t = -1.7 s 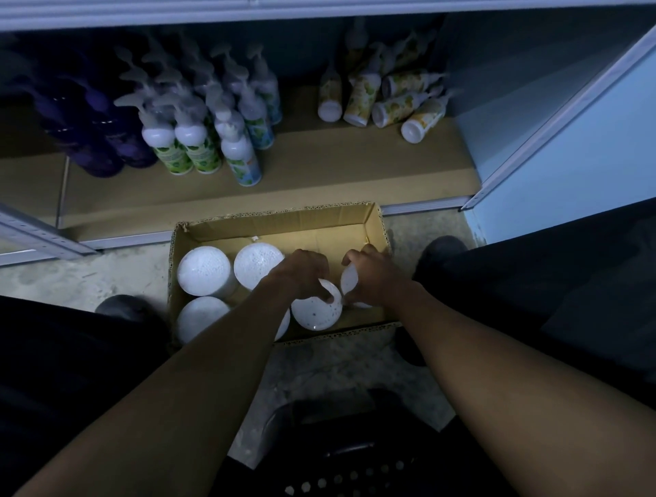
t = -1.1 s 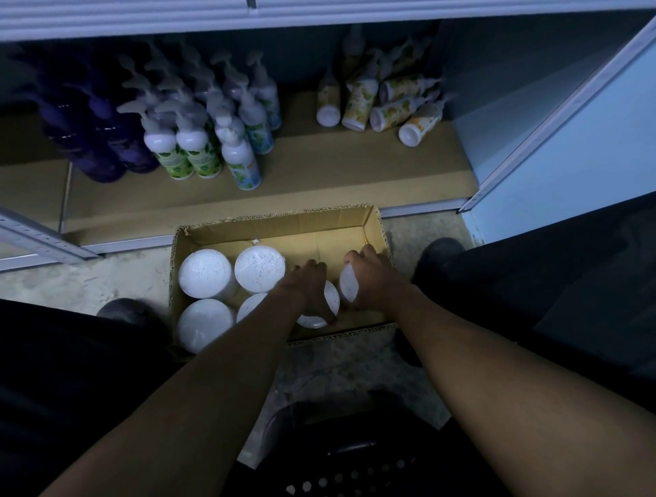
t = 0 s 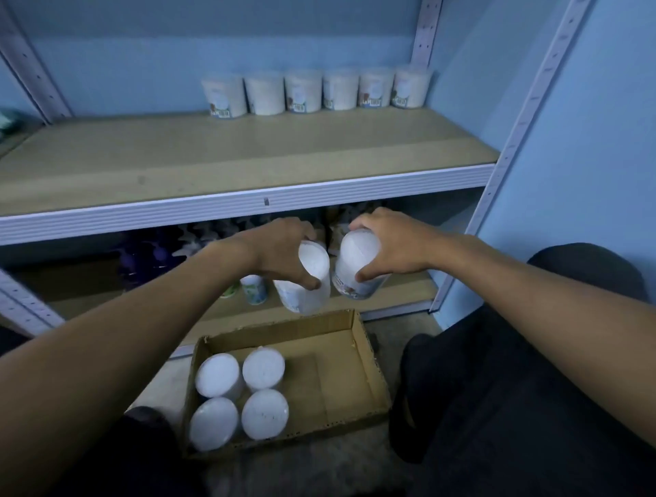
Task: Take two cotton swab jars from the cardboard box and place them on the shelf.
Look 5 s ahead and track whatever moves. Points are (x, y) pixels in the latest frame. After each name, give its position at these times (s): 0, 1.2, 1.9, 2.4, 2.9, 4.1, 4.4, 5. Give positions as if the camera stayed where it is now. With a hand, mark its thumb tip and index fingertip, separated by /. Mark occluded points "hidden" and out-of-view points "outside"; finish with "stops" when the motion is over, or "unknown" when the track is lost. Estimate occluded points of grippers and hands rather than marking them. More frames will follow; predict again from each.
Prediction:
white cotton swab jar: (304, 280) (367, 131) (367, 133) (370, 134) (381, 121) (391, 101) (392, 100) (393, 95)
white cotton swab jar: (360, 264) (422, 133) (420, 137) (419, 137) (426, 122) (429, 99) stops
left hand: (321, 286)/(316, 246) (395, 116)/(382, 90) (390, 123)/(381, 106) (381, 128)/(382, 111) (390, 115)/(393, 98) (399, 90)/(399, 79) (399, 88)/(399, 77) (396, 94)/(398, 71)
right hand: (355, 280)/(349, 227) (399, 117)/(408, 97) (410, 126)/(411, 107) (429, 119)/(412, 110) (436, 108)/(417, 101) (442, 82)/(423, 84) (443, 81)/(424, 81) (426, 92)/(425, 65)

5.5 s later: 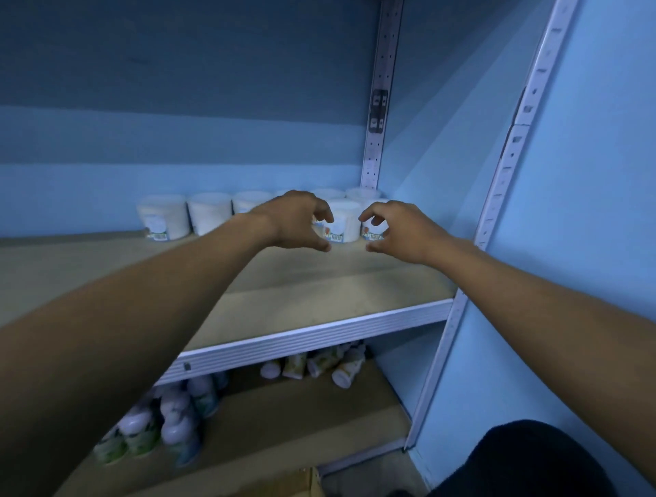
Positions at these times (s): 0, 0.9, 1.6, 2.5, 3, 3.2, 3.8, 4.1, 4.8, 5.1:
white cotton swab jar: hidden outside outside outside outside outside outside outside (179, 371) (214, 315)
white cotton swab jar: hidden outside outside outside outside outside outside outside (281, 345) (302, 303)
left hand: (331, 246)/(330, 221) outside/(150, 469) outside outside outside outside outside outside/(179, 469) (230, 354)/(235, 284) (258, 299)/(256, 248)
right hand: (368, 247)/(363, 221) (200, 470)/(197, 445) outside outside outside outside outside outside/(204, 447) (259, 341)/(262, 271) (278, 296)/(281, 245)

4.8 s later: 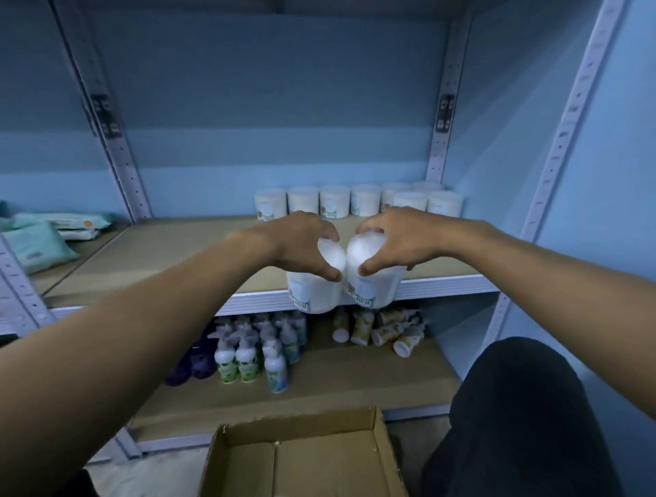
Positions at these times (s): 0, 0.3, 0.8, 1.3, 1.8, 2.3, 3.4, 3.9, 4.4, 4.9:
white cotton swab jar: (316, 278) (329, 255) (338, 253) (340, 252) (339, 254) (340, 246) (341, 220) (342, 215) stops
white cotton swab jar: (372, 272) (383, 252) (388, 253) (388, 253) (386, 254) (383, 242) (375, 219) (374, 213) stops
left hand: (341, 275)/(339, 239) (355, 248)/(350, 218) (363, 244)/(356, 221) (364, 244)/(358, 220) (344, 249)/(352, 237) (347, 237)/(354, 226) (345, 213)/(352, 205) (346, 208)/(352, 200) (349, 208)/(352, 198) (352, 217)/(347, 198)
right hand: (358, 268)/(356, 232) (368, 246)/(367, 217) (374, 244)/(376, 227) (374, 247)/(378, 229) (392, 247)/(378, 240) (387, 229)/(374, 225) (379, 210)/(367, 207) (378, 205)/(367, 203) (378, 205)/(368, 202) (360, 220)/(359, 202)

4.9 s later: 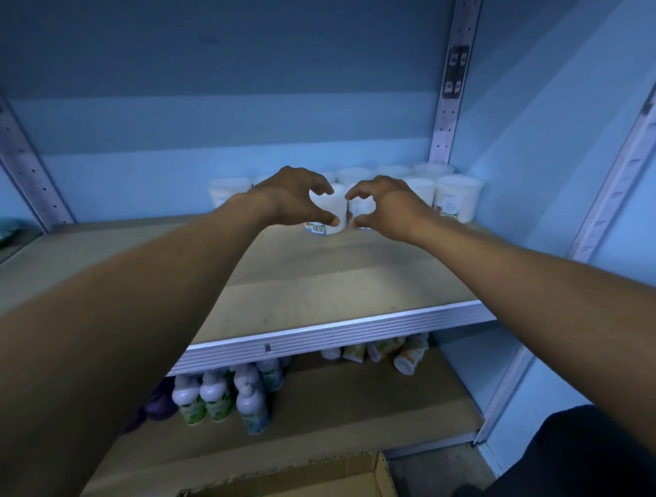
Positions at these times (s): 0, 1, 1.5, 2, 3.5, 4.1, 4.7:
white cotton swab jar: hidden outside outside outside outside outside (146, 477)
white cotton swab jar: hidden outside outside outside outside outside (282, 457)
left hand: (340, 220)/(331, 191) (222, 448)/(220, 406) outside/(218, 480) outside outside outside (221, 428)/(220, 344)
right hand: (351, 222)/(349, 196) (271, 410)/(268, 372) outside/(254, 466) outside outside outside/(267, 494) (259, 434)/(265, 331)

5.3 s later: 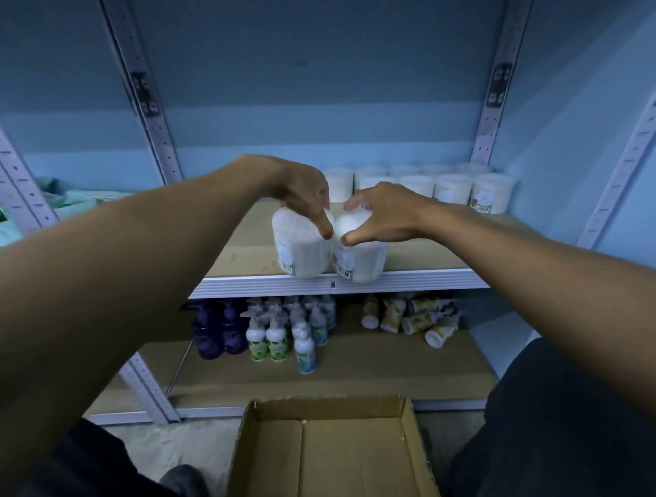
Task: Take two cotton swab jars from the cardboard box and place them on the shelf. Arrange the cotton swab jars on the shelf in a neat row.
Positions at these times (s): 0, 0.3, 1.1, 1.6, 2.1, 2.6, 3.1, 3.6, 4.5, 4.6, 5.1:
white cotton swab jar: (302, 242) (303, 242) (300, 244) (301, 245) (302, 231) (303, 213) (306, 202) (305, 199) stops
white cotton swab jar: (360, 246) (356, 244) (352, 242) (351, 243) (348, 230) (342, 212) (342, 201) (340, 198) (342, 191) stops
left hand: (333, 236)/(324, 214) (331, 236)/(327, 208) (329, 233)/(328, 206) (311, 237)/(320, 225) (309, 223)/(319, 211) (307, 206)/(317, 197) (310, 194)/(318, 185) (309, 190)/(317, 182) (324, 203)/(320, 183) (336, 199)/(335, 177) (428, 200)/(428, 179)
right hand: (343, 239)/(344, 206) (339, 235)/(342, 221) (335, 233)/(343, 214) (361, 234)/(346, 228) (352, 224)/(341, 217) (349, 208)/(335, 202) (347, 196)/(336, 191) (346, 192)/(336, 187) (353, 196)/(350, 177) (365, 193)/(362, 175) (449, 199)/(447, 172)

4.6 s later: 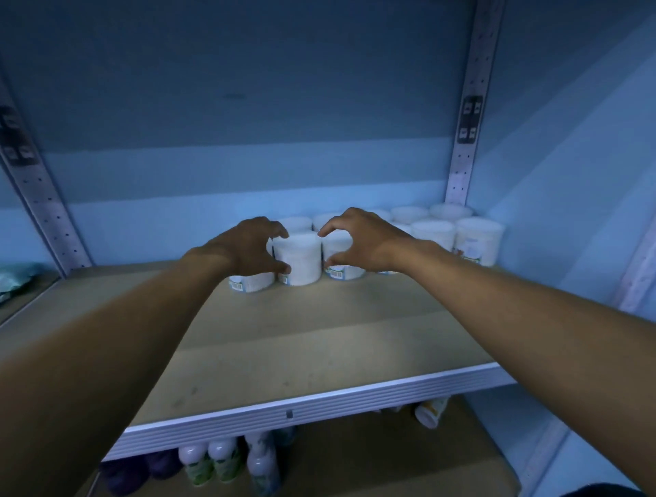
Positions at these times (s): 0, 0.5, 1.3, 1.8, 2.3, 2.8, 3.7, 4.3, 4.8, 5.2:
white cotton swab jar: (434, 237) (434, 237) (434, 237) (435, 246) (440, 252) (452, 270) (472, 303) (481, 308) (479, 307) (479, 316)
white cotton swab jar: (478, 241) (478, 241) (478, 241) (476, 245) (487, 253) (506, 275) (537, 305) (549, 312) stops
left hand: (289, 269)/(287, 237) (411, 265)/(407, 236) (451, 251)/(449, 219) (441, 244)/(450, 221) (450, 253)/(457, 228) (465, 268)/(473, 241) (497, 303)/(495, 267) (503, 314)/(502, 270) (490, 309)/(494, 269) (519, 318)/(489, 273)
right hand: (328, 260)/(322, 234) (437, 261)/(429, 225) (467, 247)/(465, 209) (469, 248)/(461, 220) (478, 256)/(469, 228) (506, 278)/(488, 244) (540, 311)/(514, 267) (531, 315)/(520, 272) (531, 299)/(533, 283) (564, 305)/(544, 288)

